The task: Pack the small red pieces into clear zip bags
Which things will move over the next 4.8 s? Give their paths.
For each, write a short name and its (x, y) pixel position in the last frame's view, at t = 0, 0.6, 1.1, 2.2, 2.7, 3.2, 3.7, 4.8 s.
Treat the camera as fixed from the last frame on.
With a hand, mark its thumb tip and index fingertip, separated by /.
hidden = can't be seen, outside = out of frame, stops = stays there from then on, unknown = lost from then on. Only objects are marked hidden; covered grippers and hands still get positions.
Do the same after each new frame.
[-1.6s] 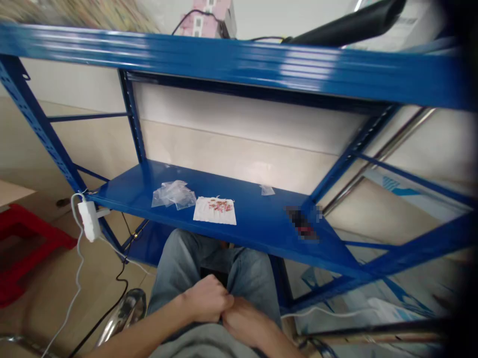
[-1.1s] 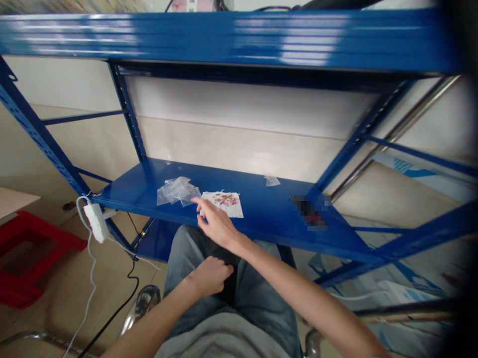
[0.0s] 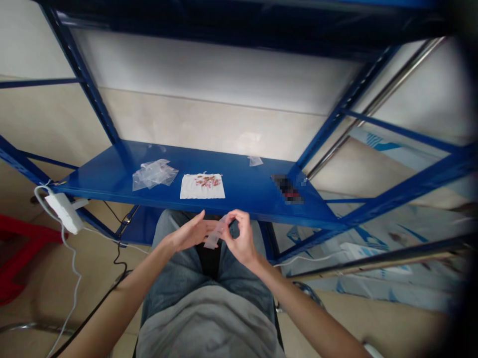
small clear zip bag: (217, 233) (207, 238) hidden hidden hidden (195, 220) stops
left hand: (206, 210)/(227, 229) (211, 241)/(219, 233) (204, 241)/(214, 238) (213, 253)/(220, 250) (215, 256)/(225, 251) (207, 222)/(204, 222) (211, 224)/(210, 222) (211, 223)/(206, 222)
right hand: (226, 225)/(229, 215) (216, 241)/(207, 242) (213, 253)/(200, 248) (213, 261)/(206, 257) (213, 262)/(210, 262) (225, 185)/(220, 184) (221, 181)/(218, 181) (218, 182)/(218, 183)

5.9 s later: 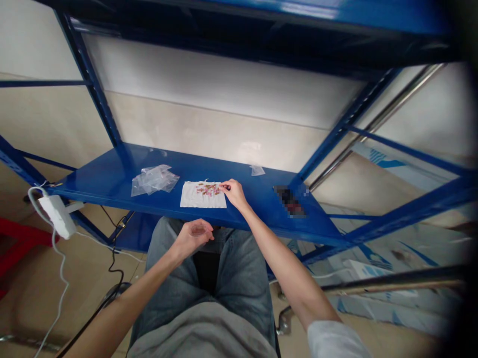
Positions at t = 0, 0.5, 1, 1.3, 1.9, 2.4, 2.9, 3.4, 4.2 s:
small clear zip bag: (198, 232) (200, 237) (202, 241) (201, 239) (191, 238) (194, 242) (195, 244) (191, 243) (203, 258)
left hand: (214, 233)/(212, 232) (215, 241)/(210, 240) (215, 246)/(212, 244) (217, 240)/(215, 238) (204, 224)/(205, 225) (209, 232)/(210, 229) (213, 236)/(209, 237) (207, 231)/(206, 231) (221, 251)/(222, 251)
right hand: (220, 188)/(219, 187) (226, 188)/(225, 189) (207, 239)/(206, 237) (216, 210)/(214, 210) (207, 192)/(208, 193) (209, 205)/(206, 208) (218, 193)/(215, 193) (217, 192)/(215, 192) (212, 238)/(209, 249)

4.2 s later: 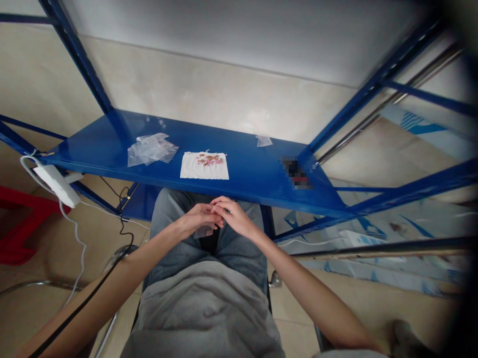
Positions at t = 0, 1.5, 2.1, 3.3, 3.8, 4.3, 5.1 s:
small clear zip bag: (205, 225) (211, 212) (217, 219) (223, 222) (261, 182) (257, 175) (257, 175)
left hand: (223, 219)/(224, 219) (213, 200)/(213, 208) (216, 204)/(216, 211) (220, 208)/(211, 218) (219, 205)/(210, 221) (219, 224)/(215, 227) (218, 223)/(216, 223)
right hand: (215, 207)/(211, 216) (221, 202)/(219, 189) (218, 202)/(219, 211) (222, 206)/(227, 211) (264, 167)/(266, 173) (194, 150)/(188, 137) (163, 145)/(158, 145)

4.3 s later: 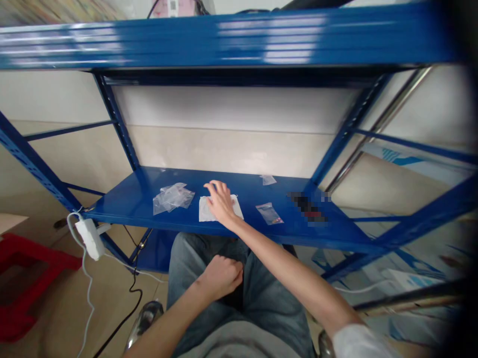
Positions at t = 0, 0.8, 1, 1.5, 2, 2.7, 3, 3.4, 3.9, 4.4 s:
small clear zip bag: hidden hidden (170, 196) (172, 198) (196, 218) (234, 261) (241, 258) (243, 247) (244, 250) (234, 258)
left hand: (241, 271)/(236, 276) (240, 270)/(237, 271) (230, 253)/(228, 254) (231, 255)/(230, 255) unknown
right hand: (210, 197)/(205, 187) (183, 194)/(179, 194) (173, 195)/(173, 190) (177, 196)/(175, 199) (206, 232)/(198, 234) (243, 253)/(238, 241) (245, 247)/(242, 248) (254, 238)/(252, 241) (255, 239)/(250, 242) (242, 261)/(230, 256)

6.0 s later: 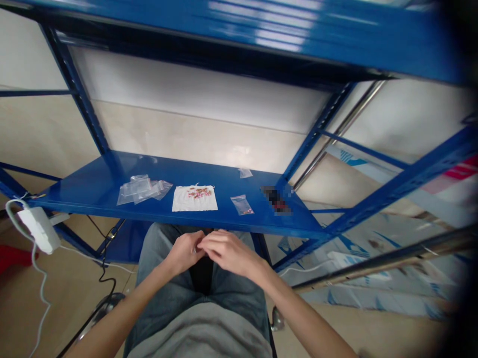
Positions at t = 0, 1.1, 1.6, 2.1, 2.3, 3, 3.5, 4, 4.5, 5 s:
left hand: (203, 247)/(202, 248) (207, 230)/(202, 233) (203, 227)/(199, 229) (205, 227)/(200, 230) (202, 226)/(198, 229) (201, 226)/(196, 228) (200, 223)/(196, 226) (200, 224)/(196, 227) (199, 224)/(195, 227) (191, 216)/(193, 217)
right hand: (208, 248)/(200, 248) (209, 192)/(211, 194) (206, 191)/(207, 193) (204, 195)/(204, 198) (205, 193)/(207, 195) (196, 202)/(195, 204) (204, 191)/(206, 192) (201, 192)/(203, 194) (190, 204)/(190, 207) (214, 189)/(211, 189)

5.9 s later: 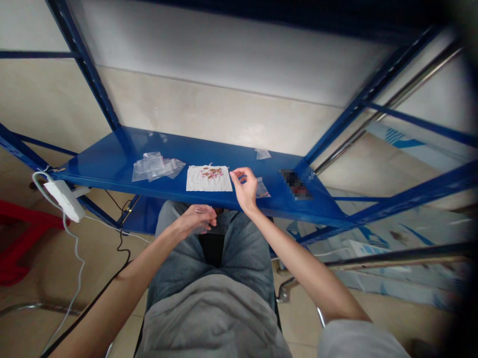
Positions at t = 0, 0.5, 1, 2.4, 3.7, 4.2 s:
small clear zip bag: (202, 220) (215, 231) (215, 228) (229, 212) (226, 226) (223, 228)
left hand: (218, 215)/(216, 217) (228, 237)/(228, 237) (231, 234)/(230, 234) (232, 229)/(228, 232) (219, 211)/(218, 222) (217, 212)/(217, 221)
right hand: (233, 174)/(234, 174) (225, 218)/(226, 218) (225, 220)/(223, 225) (241, 210)/(239, 211) (239, 212)/(232, 221) (237, 213)/(229, 221)

